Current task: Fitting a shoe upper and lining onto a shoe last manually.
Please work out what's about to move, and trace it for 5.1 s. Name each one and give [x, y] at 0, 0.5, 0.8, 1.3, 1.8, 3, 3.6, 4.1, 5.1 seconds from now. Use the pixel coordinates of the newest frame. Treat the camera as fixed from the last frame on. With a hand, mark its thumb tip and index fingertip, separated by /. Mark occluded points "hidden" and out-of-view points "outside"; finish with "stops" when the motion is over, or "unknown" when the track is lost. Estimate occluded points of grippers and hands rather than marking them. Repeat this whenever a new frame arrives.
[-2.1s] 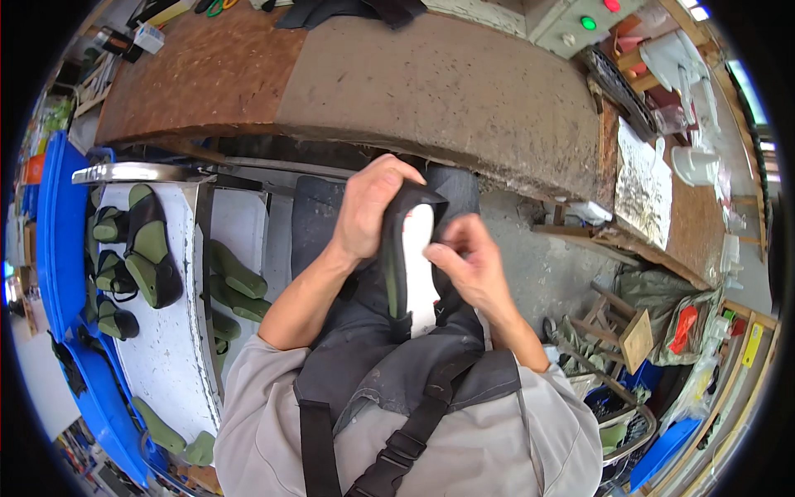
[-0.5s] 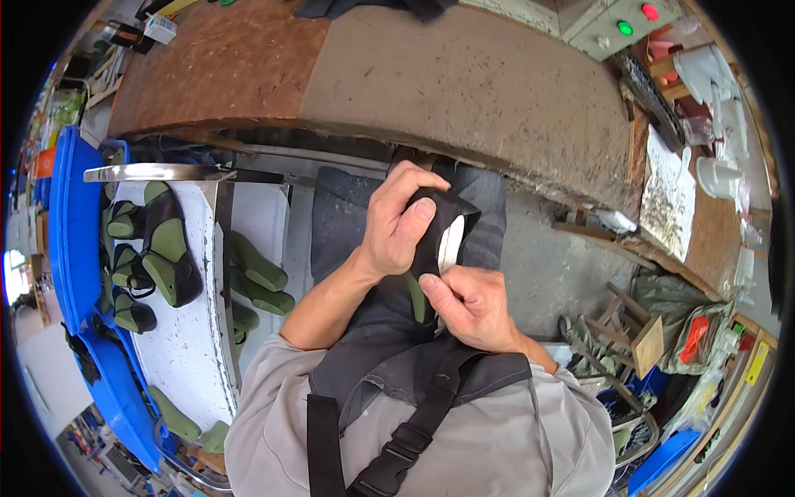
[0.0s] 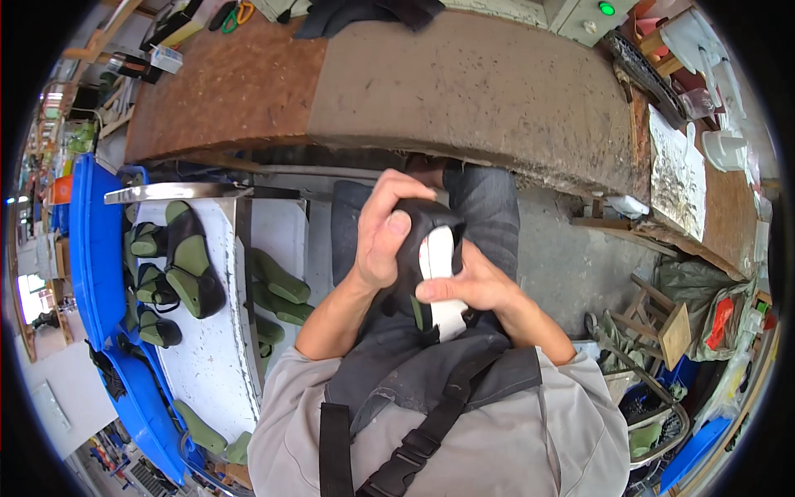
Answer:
green shoe last with black upper and white insole: [430, 265] [432, 264] [440, 266] [443, 267] [442, 268] [443, 285] [444, 278] [441, 272] [466, 278]
left hand: [406, 224]/[428, 199] [410, 238]/[435, 205] [418, 243]/[438, 200] [431, 251]/[434, 186] [425, 260]/[425, 192] [426, 263]/[445, 227] [445, 255]/[454, 235] [450, 258]/[455, 230] [468, 313]/[482, 224]
right hand: [422, 299]/[417, 232] [415, 306]/[422, 227] [424, 307]/[423, 231] [431, 299]/[425, 230] [430, 298]/[418, 238] [465, 245]/[417, 194] [453, 257]/[426, 204] [438, 277]/[443, 200] [516, 270]/[451, 207]

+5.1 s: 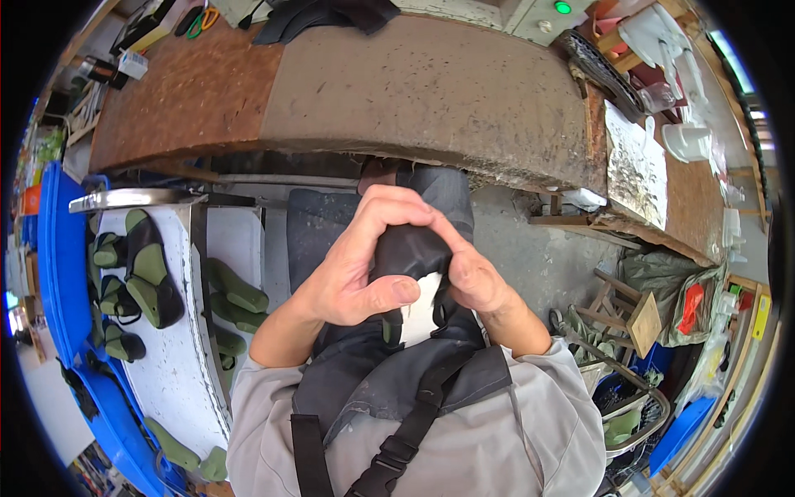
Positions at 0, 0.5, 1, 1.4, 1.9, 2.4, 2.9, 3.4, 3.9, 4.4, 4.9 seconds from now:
green shoe last with black upper and white insole: [414, 271] [420, 264] [423, 267] [415, 259] [460, 131] [473, 123] [464, 139] [445, 184] [432, 218] [422, 239] [427, 247]
left hand: [417, 306]/[427, 216] [408, 243]/[442, 179] [429, 323]/[442, 200] [437, 315]/[426, 196] [479, 178]/[498, 88] [504, 70]/[515, 87] [467, 203]/[491, 79] [401, 184]/[390, 127] [414, 212]/[446, 213] [408, 291]/[421, 275] [384, 312]/[395, 293]
right hand: [463, 260]/[399, 204] [477, 224]/[417, 191] [453, 313]/[389, 242] [407, 332]/[390, 232] [427, 185]/[467, 76] [432, 170]/[481, 70] [428, 171]/[476, 76] [423, 197]/[473, 126] [476, 154]/[469, 122] [404, 162]/[396, 150] [431, 175]/[420, 152]

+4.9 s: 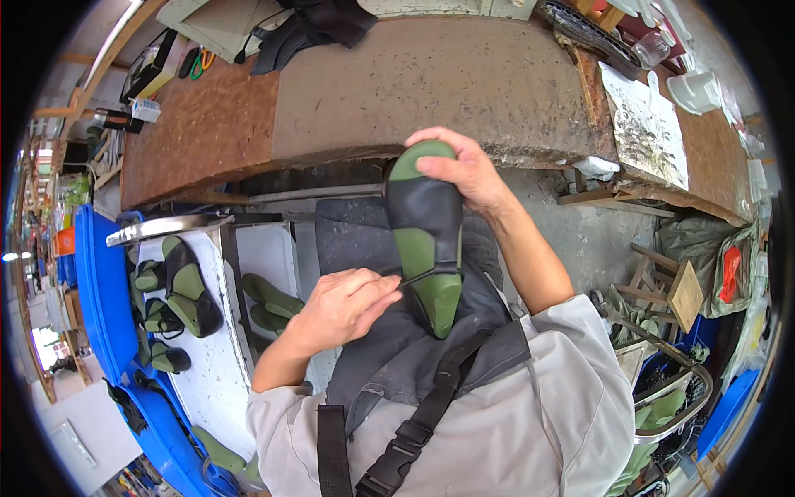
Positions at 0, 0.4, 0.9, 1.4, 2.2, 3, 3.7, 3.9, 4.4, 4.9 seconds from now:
green shoe last with black upper and white insole: [426, 236] [447, 245] [454, 245] [431, 215] [387, 148] [400, 225] [375, 178] [379, 191] [380, 185] [468, 21]
left hand: [394, 302]/[401, 282] [419, 298]/[421, 286] [418, 307]/[424, 287] [418, 227]/[448, 213] [355, 133]/[398, 127] [366, 269]/[430, 242] [373, 220]/[286, 164] [382, 236]/[288, 180] [376, 225]/[310, 133] [371, 106]/[356, 96]
right hand: [420, 167]/[409, 148] [455, 163]/[444, 146] [469, 167]/[461, 151] [452, 150]/[456, 117] [445, 131]/[428, 101] [459, 212]/[351, 144] [489, 153]/[451, 126] [462, 171]/[423, 142] [397, 250]/[389, 180] [470, 68]/[503, 49]

